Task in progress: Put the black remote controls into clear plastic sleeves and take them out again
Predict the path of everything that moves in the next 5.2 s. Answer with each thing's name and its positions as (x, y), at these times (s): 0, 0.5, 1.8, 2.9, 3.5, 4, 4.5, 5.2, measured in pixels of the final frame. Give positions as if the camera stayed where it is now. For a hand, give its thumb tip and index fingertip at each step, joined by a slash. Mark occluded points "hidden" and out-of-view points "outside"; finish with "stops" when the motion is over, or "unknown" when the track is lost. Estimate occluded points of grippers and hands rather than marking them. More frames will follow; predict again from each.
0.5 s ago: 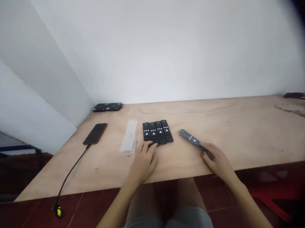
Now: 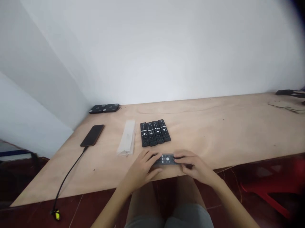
black remote control: (167, 159) (149, 162) (150, 160) (156, 161) (203, 147) (181, 132) (170, 128) (170, 128)
clear plastic sleeve: (169, 159) (156, 160) (153, 159) (154, 161) (156, 160) (156, 160) (157, 160) (155, 162)
left hand: (159, 167)/(163, 155) (142, 168)/(148, 156) (142, 166)/(147, 157) (147, 169)/(150, 159) (147, 171)/(149, 157) (145, 165)/(150, 158) (145, 166)/(149, 158) (142, 162)/(147, 158)
right hand: (181, 164)/(173, 162) (178, 149)/(176, 152) (163, 156)/(164, 156) (170, 155)/(170, 156) (218, 145)/(218, 143) (188, 140)/(187, 135) (174, 134)/(172, 130) (170, 163)/(163, 163)

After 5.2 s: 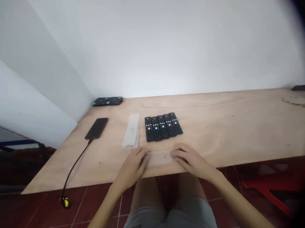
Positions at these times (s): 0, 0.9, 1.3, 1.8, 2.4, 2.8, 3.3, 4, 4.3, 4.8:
clear plastic sleeve: (161, 158) (170, 159) (169, 159) (161, 166) (141, 133) (127, 123) (130, 130) (131, 133) (132, 128) (132, 128)
left hand: (148, 157)/(152, 153) (150, 168)/(154, 168) (141, 169)/(143, 169) (142, 176)/(146, 178) (133, 129)/(133, 126) (125, 116)/(124, 114) (131, 122)/(126, 118) (141, 122)/(137, 116) (151, 133)/(153, 125) (153, 139)/(157, 137)
right hand: (176, 159)/(169, 158) (191, 159)/(186, 159) (193, 158)/(188, 155) (177, 175)/(173, 168) (152, 142)/(149, 143) (173, 147)/(169, 146) (184, 144)/(180, 146) (183, 144)/(181, 149) (182, 144)/(179, 145) (174, 145)/(170, 135)

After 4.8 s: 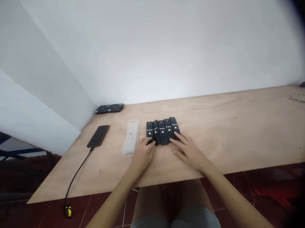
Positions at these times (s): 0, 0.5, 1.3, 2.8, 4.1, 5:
black remote control: (150, 132) (150, 132) (149, 133) (166, 155) stops
black battery cover: hidden hidden hidden hidden (157, 157) (145, 157)
left hand: (153, 145)/(157, 143) (154, 149)/(158, 141) (150, 148)/(154, 142) (154, 160)/(157, 155) (159, 158)/(163, 150) (143, 162)/(145, 151)
right hand: (174, 151)/(170, 140) (175, 151)/(171, 140) (176, 152)/(184, 161) (181, 157)/(176, 153) (172, 161)/(168, 150) (173, 161)/(167, 147)

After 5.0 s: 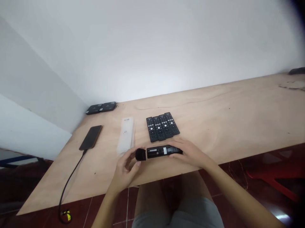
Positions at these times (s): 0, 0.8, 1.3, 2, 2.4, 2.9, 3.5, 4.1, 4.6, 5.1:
black remote control: (163, 151) (164, 152) (164, 153) (167, 150) (167, 149) (177, 152) (182, 154) (180, 155) (173, 154) (168, 155)
clear plastic sleeve: (126, 134) (126, 134) (126, 134) (126, 134) (126, 136) (136, 151) (139, 152) (138, 156) (138, 169) (140, 163)
black battery cover: (141, 155) (151, 155) (154, 155) (157, 152) (157, 150) hidden hidden hidden hidden hidden
left hand: (139, 160)/(141, 149) (151, 160)/(153, 151) (154, 160)/(158, 150) (122, 149)/(125, 146) (122, 149)/(125, 148) (158, 155)/(156, 160) (161, 153)/(165, 154) (161, 163)/(165, 149) (168, 163)/(170, 148) (165, 160)/(172, 146)
right hand: (170, 156)/(163, 142) (170, 158)/(164, 146) (169, 159)/(164, 147) (171, 154)/(164, 146) (171, 153)/(165, 148) (179, 153)/(174, 147) (186, 159)/(178, 150) (184, 159)/(176, 150) (178, 159)/(168, 151) (173, 161)/(164, 152)

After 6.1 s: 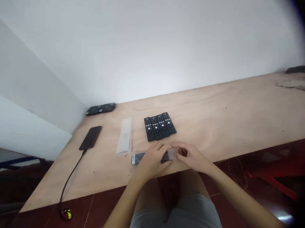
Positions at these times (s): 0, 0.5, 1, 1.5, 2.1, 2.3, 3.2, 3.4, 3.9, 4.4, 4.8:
black remote control: (150, 157) (152, 154) (139, 136) (140, 126) stops
black remote control: (149, 129) (149, 129) (149, 129) (149, 129) (149, 129) (149, 128) (164, 157) (161, 154) stops
clear plastic sleeve: (152, 157) (157, 158) (139, 139) (140, 129) (139, 131) stops
left hand: (169, 160)/(173, 151) (154, 160)/(156, 158) (143, 142)/(144, 134) (142, 130)/(144, 123) (146, 157)/(145, 165) (147, 156)/(144, 164) (150, 163)/(152, 156) (150, 158)/(154, 154) (158, 155)/(159, 151) (154, 156)/(157, 152) (152, 162)/(154, 150)
right hand: (175, 155)/(169, 149) (177, 175)/(174, 177) (164, 176)/(159, 171) (163, 175)/(161, 172) (156, 159)/(151, 152) (153, 152)/(148, 140) (182, 162)/(175, 162) (178, 152)/(169, 147) (164, 160)/(160, 149) stops

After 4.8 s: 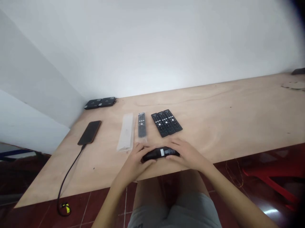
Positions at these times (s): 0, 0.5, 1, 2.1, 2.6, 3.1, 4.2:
black remote control: (163, 152) (162, 151) (164, 150) (165, 153) (174, 149) (176, 150) (176, 152)
clear plastic sleeve: (125, 132) (125, 132) (125, 132) (125, 132) (126, 132) (135, 142) (138, 154)
black battery cover: (149, 156) (140, 155) (138, 156) (155, 154) hidden hidden hidden
left hand: (154, 160)/(157, 148) (139, 159)/(139, 147) (136, 163)/(134, 153) (154, 156)/(159, 151) (124, 149)/(126, 149) (152, 157)/(155, 156) (163, 159)/(165, 146)
right hand: (168, 157)/(162, 145) (169, 156)/(163, 144) (169, 154)/(164, 144) (168, 158)/(162, 150) (176, 145)/(171, 144) (179, 156)/(174, 145) (180, 159)/(173, 148)

